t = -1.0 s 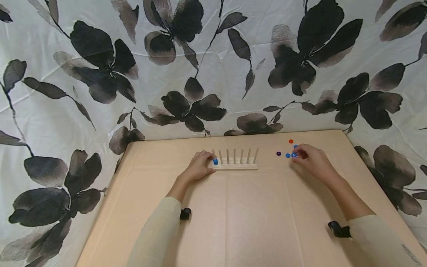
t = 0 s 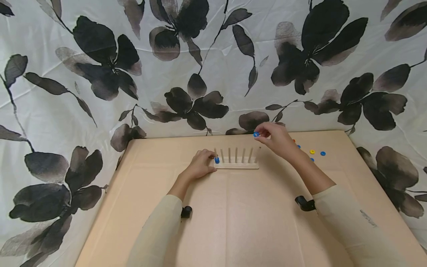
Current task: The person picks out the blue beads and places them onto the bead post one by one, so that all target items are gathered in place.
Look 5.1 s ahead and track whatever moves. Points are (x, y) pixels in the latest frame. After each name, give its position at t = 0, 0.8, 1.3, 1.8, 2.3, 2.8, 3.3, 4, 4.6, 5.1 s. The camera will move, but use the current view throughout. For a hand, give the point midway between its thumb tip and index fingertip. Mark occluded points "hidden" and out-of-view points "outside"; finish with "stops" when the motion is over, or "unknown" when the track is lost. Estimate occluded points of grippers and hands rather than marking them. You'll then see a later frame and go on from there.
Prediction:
blue bead: (256, 134) (229, 143) (220, 143) (215, 146) (215, 148) (215, 152) (217, 158) stops
right hand: (255, 136) (227, 145) (219, 144) (214, 148) (213, 150) (213, 155) (217, 153) (238, 144) (270, 140) (286, 146)

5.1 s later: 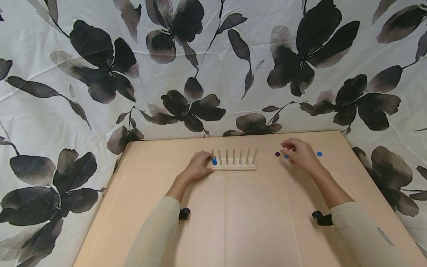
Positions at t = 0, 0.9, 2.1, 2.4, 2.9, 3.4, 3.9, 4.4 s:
blue bead: (286, 156) (287, 156) (286, 155) (286, 153) (279, 145) (266, 140) (250, 139) (233, 143)
right hand: (282, 148) (285, 157) (285, 157) (284, 155) (279, 147) (265, 142) (247, 142) (230, 145)

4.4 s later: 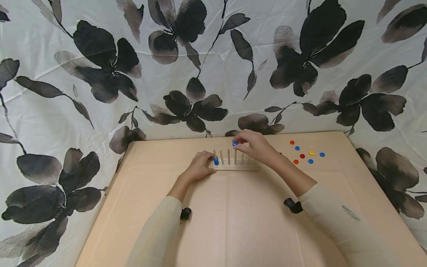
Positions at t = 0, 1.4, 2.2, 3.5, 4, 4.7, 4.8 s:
blue bead: (235, 144) (215, 146) (214, 150) (216, 157) stops
right hand: (233, 146) (213, 148) (213, 152) (224, 147) (245, 143) (282, 144) (288, 145)

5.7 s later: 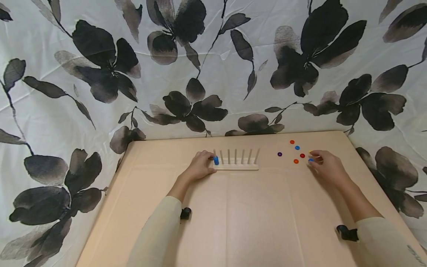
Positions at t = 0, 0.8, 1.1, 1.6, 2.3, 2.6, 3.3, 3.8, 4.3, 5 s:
blue bead: (311, 160) (311, 159) (311, 159) (311, 158) (302, 145) (293, 139) (261, 133) (242, 134) (226, 142) (215, 146)
right hand: (310, 158) (310, 161) (311, 162) (311, 160) (302, 148) (292, 142) (261, 135) (241, 137) (224, 144) (213, 148)

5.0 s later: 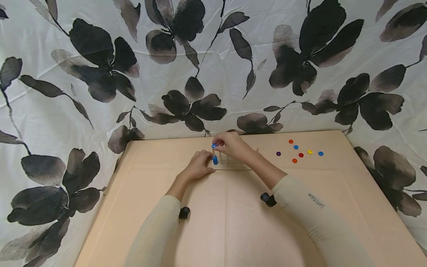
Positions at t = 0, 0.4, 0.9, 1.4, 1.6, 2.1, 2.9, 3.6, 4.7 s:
blue bead: (213, 145) (213, 146) (213, 148) (215, 155) stops
right hand: (212, 147) (212, 148) (212, 149) (213, 147) (217, 145) (234, 140) (281, 135) (297, 139) (294, 145)

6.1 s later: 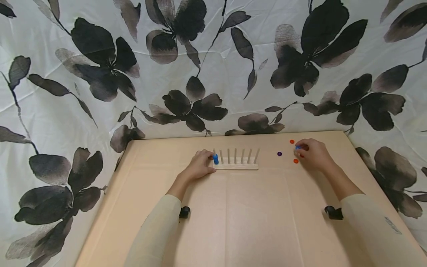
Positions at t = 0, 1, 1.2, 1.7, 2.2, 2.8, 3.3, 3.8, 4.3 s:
blue bead: (298, 147) (275, 139) (269, 138) (251, 138) (231, 141) (218, 145) (214, 147) (214, 149) (215, 155)
right hand: (296, 149) (274, 141) (267, 140) (249, 139) (229, 142) (216, 146) (211, 149) stops

